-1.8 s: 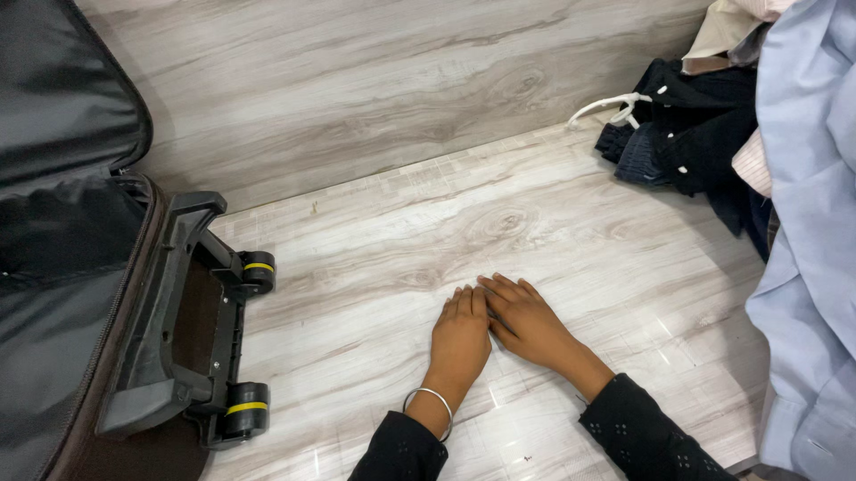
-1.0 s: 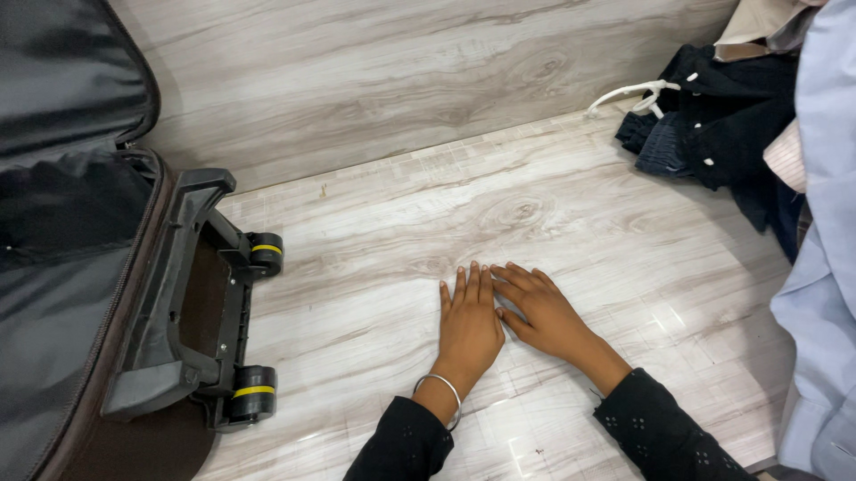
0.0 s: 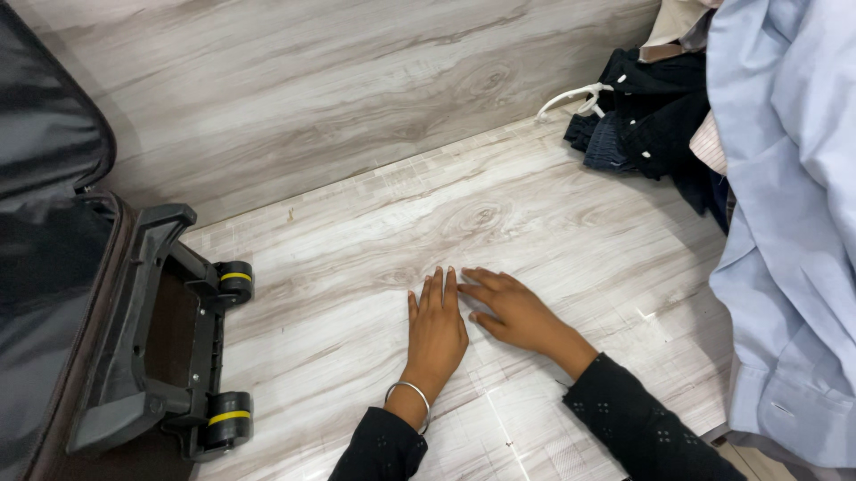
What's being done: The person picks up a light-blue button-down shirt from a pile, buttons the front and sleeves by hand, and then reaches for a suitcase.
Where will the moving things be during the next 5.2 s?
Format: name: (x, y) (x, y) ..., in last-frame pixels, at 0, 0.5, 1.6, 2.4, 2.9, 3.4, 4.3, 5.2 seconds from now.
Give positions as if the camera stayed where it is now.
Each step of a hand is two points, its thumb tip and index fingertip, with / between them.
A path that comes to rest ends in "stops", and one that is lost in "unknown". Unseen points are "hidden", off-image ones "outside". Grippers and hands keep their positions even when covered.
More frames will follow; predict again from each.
light-blue button-down shirt: (789, 227) (832, 214) (849, 231) (650, 281) (536, 271) (510, 299) (546, 281) (544, 271)
left hand: (455, 311)/(449, 269) (567, 278)/(547, 247) (639, 287)/(644, 215) (397, 256)/(340, 241) (332, 314)/(276, 305) (330, 347)/(302, 367) (379, 317)/(380, 327) (422, 344)/(416, 349)
right hand: (473, 318)/(459, 287) (807, 109)/(825, 75) (671, 434)/(669, 423) (653, 405)/(634, 354) (567, 257)/(550, 218) (581, 339)/(537, 290) (435, 340)/(430, 332) (430, 348)/(426, 330)

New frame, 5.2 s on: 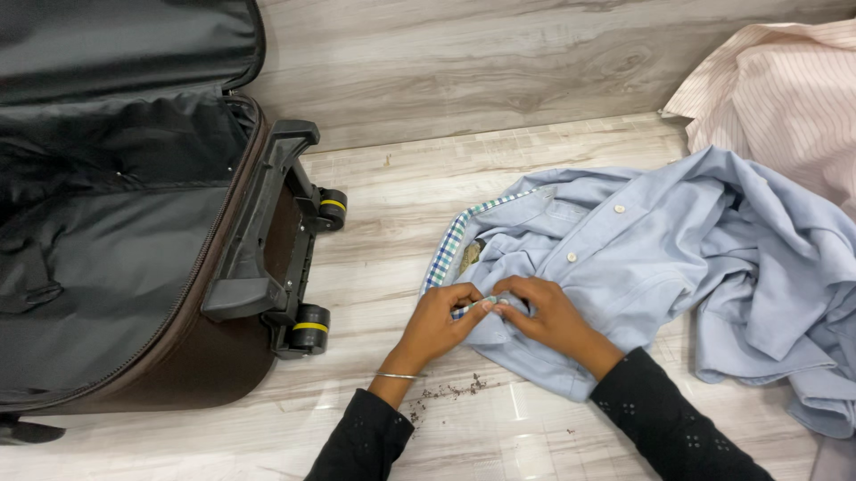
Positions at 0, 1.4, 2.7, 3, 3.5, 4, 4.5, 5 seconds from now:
light-blue button-down shirt: (649, 261) (603, 274) (618, 283) stops
left hand: (493, 304)/(484, 308) (501, 297)/(510, 284) (493, 296)/(491, 290) (485, 288)/(486, 285) (503, 303)/(492, 287) (495, 300)/(492, 293) (484, 279)/(482, 282) (490, 288)/(484, 284)
right hand: (496, 312)/(496, 294) (511, 292)/(517, 279) (512, 294)/(518, 284) (502, 303)/(500, 290) (513, 306)/(506, 296) (510, 315)/(514, 306) (531, 338)/(530, 319) (530, 325)/(538, 319)

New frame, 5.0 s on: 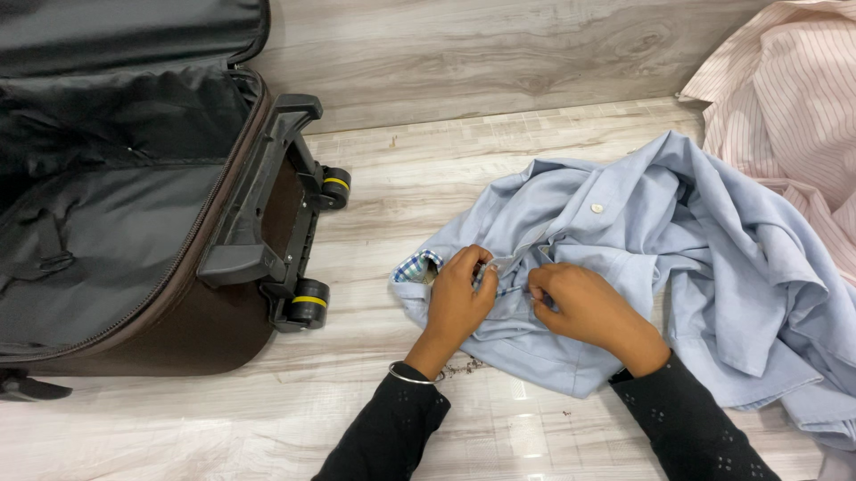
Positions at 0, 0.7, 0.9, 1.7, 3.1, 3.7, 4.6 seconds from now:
left hand: (495, 266)/(489, 261) (512, 287)/(508, 277) (508, 286)/(507, 278) (484, 290)/(490, 267) (515, 293)/(510, 280) (522, 301)/(514, 290) (522, 294)/(519, 281)
right hand: (534, 304)/(543, 298) (520, 293)/(524, 268) (519, 288)/(519, 267) (484, 364)/(488, 350) (518, 296)/(527, 265) (536, 290)/(540, 289) (524, 290)/(529, 281)

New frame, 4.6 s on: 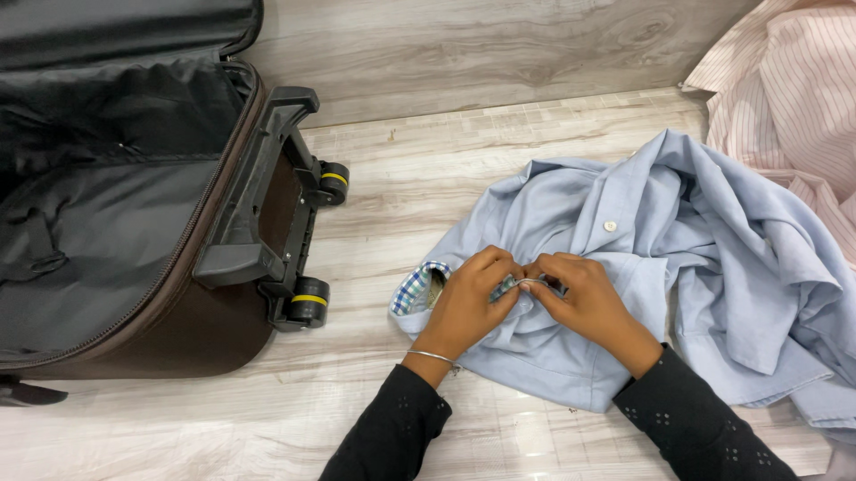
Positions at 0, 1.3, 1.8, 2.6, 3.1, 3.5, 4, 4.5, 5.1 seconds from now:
light-blue button-down shirt: (639, 267) (629, 265) (636, 266) (634, 270) (634, 270) (631, 270) (623, 271) (607, 267) (623, 274)
left hand: (521, 290)/(518, 277) (450, 242)/(459, 230) (475, 265)/(486, 258) (504, 290)/(507, 281) (492, 273)/(507, 258) (438, 244)/(439, 239) (442, 252)/(444, 236) (464, 261)/(475, 249) (502, 237)/(496, 223)
right hand: (523, 286)/(528, 277) (520, 292)/(516, 277) (536, 269)/(530, 255) (521, 291)/(524, 282) (527, 279)/(513, 266) (519, 284)/(519, 251) (555, 274)/(558, 233) (500, 274)/(506, 256) (508, 283)/(519, 267)

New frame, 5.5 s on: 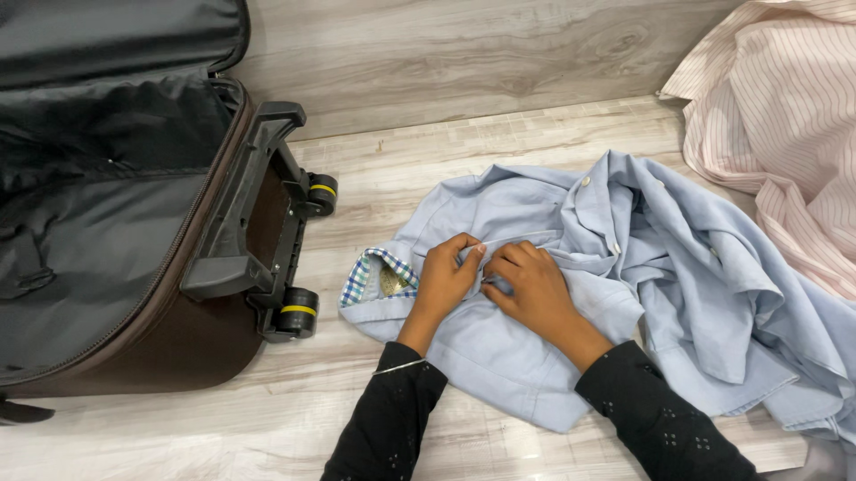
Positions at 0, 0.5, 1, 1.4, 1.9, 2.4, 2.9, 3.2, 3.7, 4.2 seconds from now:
light-blue button-down shirt: (602, 278) (603, 281) (603, 279) (600, 279) (605, 280) (609, 277) (609, 277) (608, 277) (531, 288) (556, 217)
left hand: (484, 248)/(481, 250) (494, 277)/(491, 250) (485, 256)/(487, 256) (485, 255)/(491, 259) (494, 258)/(499, 260) (507, 279)/(508, 268) (514, 276)/(518, 258) (489, 259)/(496, 252) (362, 229)/(368, 217) (354, 225)/(363, 214)
right hand: (485, 294)/(491, 272) (501, 277)/(494, 259) (500, 292)/(496, 281) (503, 276)/(499, 267) (504, 275)/(507, 271) (519, 271)/(518, 260) (528, 266)/(529, 259) (528, 257)/(521, 243) (588, 265)/(586, 211) (684, 184)/(690, 137)

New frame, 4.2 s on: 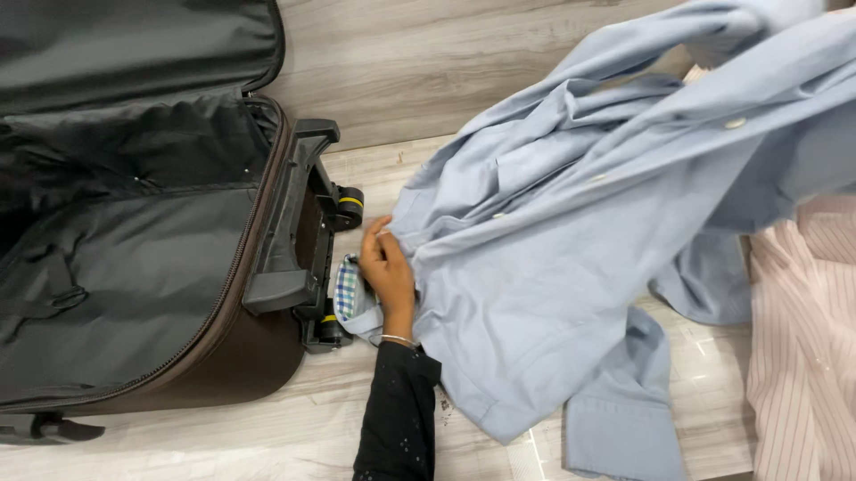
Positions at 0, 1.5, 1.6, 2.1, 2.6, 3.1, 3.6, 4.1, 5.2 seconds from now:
light-blue button-down shirt: (588, 220) (579, 265) (579, 254) (595, 251) (604, 240) (606, 243) (607, 240) (605, 239) (611, 245)
left hand: (385, 232)/(392, 221) (449, 235)/(448, 234) (454, 235)/(454, 234) (485, 236)/(490, 217) (513, 238)/(510, 235) (525, 244)/(523, 246) (529, 256)/(526, 247) (521, 246)/(520, 243) (526, 262)/(525, 254)
right hand: (711, 187)/(716, 142) (566, 237)/(565, 230) (529, 262)/(529, 254) (523, 275)/(525, 264) (533, 255)/(530, 249) (537, 248)/(539, 246) (537, 250)/(536, 248) (531, 258)/(533, 246) (542, 260)/(544, 251)

